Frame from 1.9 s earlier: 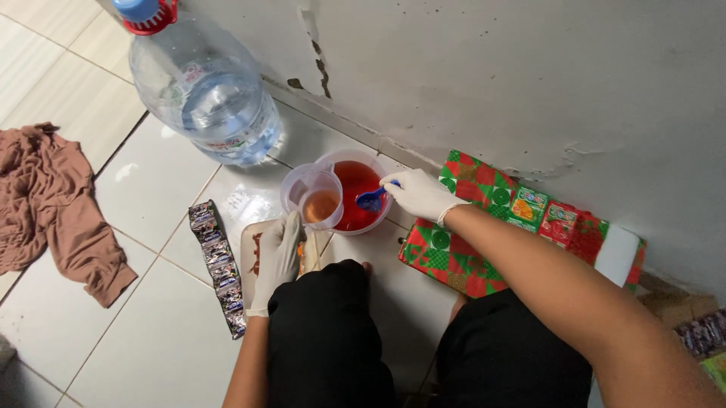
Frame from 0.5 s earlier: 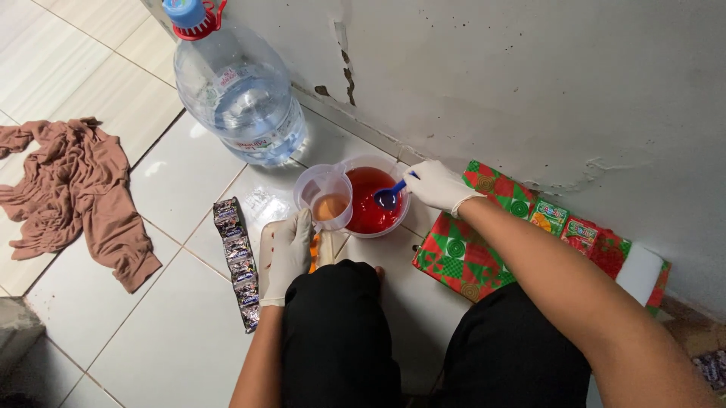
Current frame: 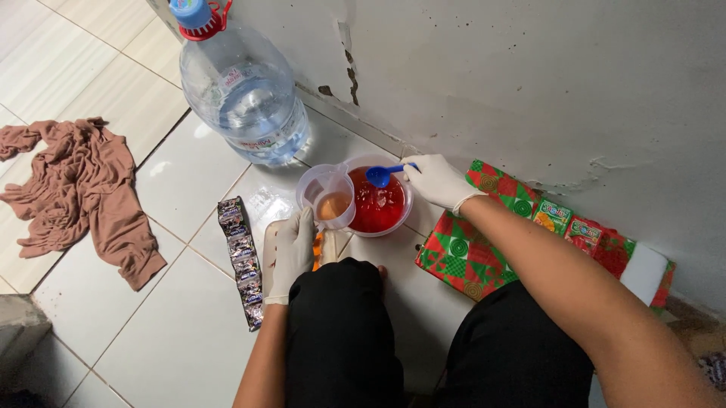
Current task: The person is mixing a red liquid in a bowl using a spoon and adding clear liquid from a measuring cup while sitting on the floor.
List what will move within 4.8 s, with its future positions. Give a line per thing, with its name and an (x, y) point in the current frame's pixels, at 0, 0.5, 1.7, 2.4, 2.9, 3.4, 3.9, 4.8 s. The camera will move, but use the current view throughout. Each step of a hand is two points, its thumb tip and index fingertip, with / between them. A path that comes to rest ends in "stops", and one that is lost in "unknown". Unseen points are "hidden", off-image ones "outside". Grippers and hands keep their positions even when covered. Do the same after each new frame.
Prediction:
blue plastic spoon: (388, 172) (386, 186) (395, 147) (361, 172) (359, 174) (358, 168) (355, 166) (390, 176)
left hand: (308, 204)/(311, 239) (305, 208)/(309, 237) (313, 203)/(319, 224) (314, 201)/(321, 225) (310, 201)/(317, 225) (307, 202)/(317, 226) (308, 203)/(315, 230) (308, 204)/(320, 225)
right hand: (408, 168)/(401, 178) (406, 178)/(404, 192) (456, 130)/(437, 129) (415, 167)/(393, 162) (415, 171)/(391, 163) (416, 171)/(394, 158) (419, 165)/(393, 155) (419, 169)/(410, 166)

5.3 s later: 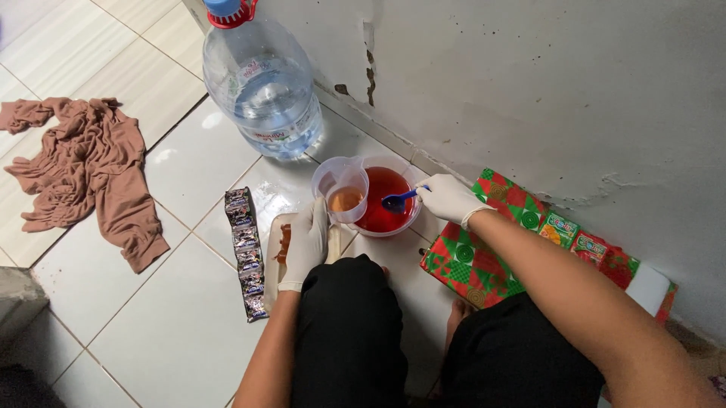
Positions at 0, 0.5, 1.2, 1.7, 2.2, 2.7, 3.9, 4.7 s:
blue plastic spoon: (400, 199) (390, 181) (397, 211) (390, 186) (387, 207) (399, 174) (421, 141) (385, 164)
right hand: (420, 191)/(420, 206) (405, 192)/(395, 189) (414, 200)/(414, 214) (407, 198)/(400, 196) (405, 201)/(407, 211) (420, 177)/(416, 182) (488, 133)/(472, 138) (449, 162)/(427, 158)

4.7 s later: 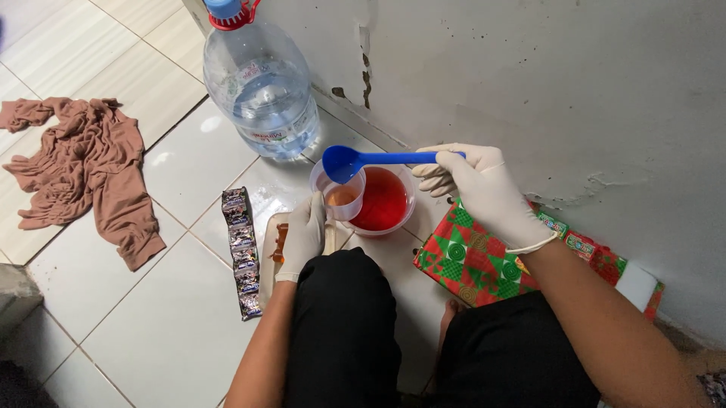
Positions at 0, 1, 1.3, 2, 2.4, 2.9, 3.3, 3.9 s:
blue plastic spoon: (379, 159) (370, 164) (368, 165) (408, 138) (403, 179) (402, 203) (390, 216) (368, 208)
right hand: (441, 156)/(419, 154) (434, 168)/(408, 158) (432, 172)/(407, 157) (469, 138)/(453, 137) (434, 175)/(429, 172) (423, 205)/(426, 212) (415, 213)/(422, 212) (386, 202)/(384, 204)

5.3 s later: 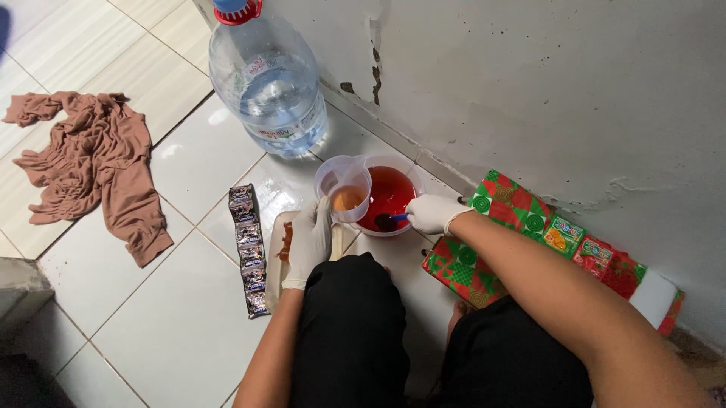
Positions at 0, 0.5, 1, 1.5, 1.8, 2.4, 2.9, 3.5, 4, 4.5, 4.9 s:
blue plastic spoon: (392, 219) (383, 193) (399, 195) (390, 197) (403, 180) (404, 190) (412, 178) (420, 149) (384, 168) (378, 175) (377, 175)
right hand: (410, 217)/(416, 222) (399, 200)/(407, 207) (417, 197)/(426, 204) (414, 192)/(420, 202) (424, 184)/(430, 194) (433, 185)/(437, 199) (457, 176)/(457, 193) (490, 160)/(472, 159) (457, 181)/(436, 178) (445, 192)/(417, 183) (447, 195)/(421, 183)

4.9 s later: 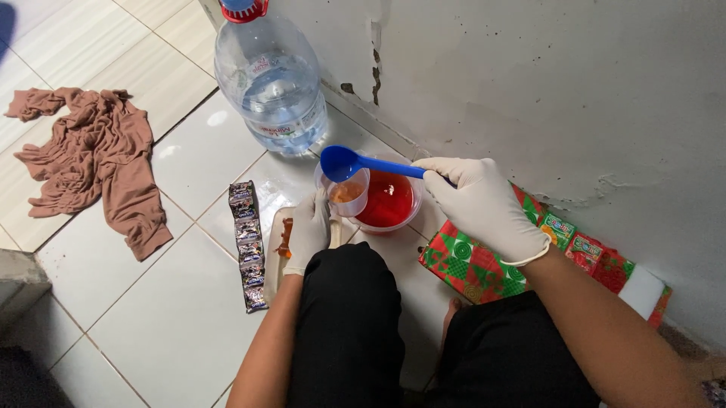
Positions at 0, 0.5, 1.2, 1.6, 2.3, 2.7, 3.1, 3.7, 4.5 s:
blue plastic spoon: (372, 164) (371, 162) (398, 132) (407, 174) (405, 194) (398, 196) (407, 173) (404, 136) (369, 164)
right hand: (438, 183)/(414, 172) (435, 183)/(412, 169) (460, 154)/(442, 147) (441, 178)/(436, 176) (425, 198)/(435, 203) (422, 196)/(431, 204) (445, 175)/(441, 186) (468, 154)/(449, 146) (428, 185)/(407, 171)

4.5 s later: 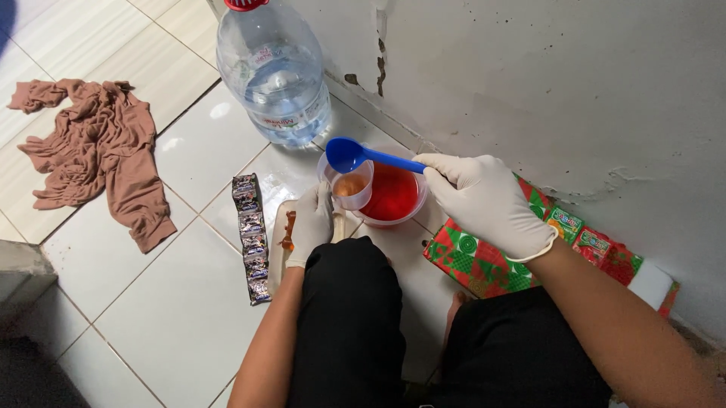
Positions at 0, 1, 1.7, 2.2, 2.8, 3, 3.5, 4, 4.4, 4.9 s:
blue plastic spoon: (374, 156) (369, 152) (388, 136) (411, 173) (402, 204) (401, 206) (408, 199) (406, 173) (380, 168) (389, 205)
clear plastic measuring cup: (346, 181) (345, 180) (341, 177) (340, 175) (340, 176) (339, 176) (341, 175) (333, 174) stops
left hand: (326, 185)/(328, 209) (327, 182)/(329, 208) (324, 181)/(327, 209) (319, 182)/(323, 209) (322, 182)/(322, 209) (321, 182)/(320, 208) (324, 183)/(323, 206) (316, 180)/(317, 207) (312, 184)/(312, 211) (314, 184)/(312, 210)
right hand: (435, 178)/(413, 163) (438, 177)/(414, 161) (462, 164)/(441, 151) (461, 188)/(447, 182) (432, 209)/(430, 213) (430, 208)/(432, 214) (431, 198)/(440, 205) (421, 176)/(432, 184) (401, 173)/(408, 177) (412, 198)/(418, 203)

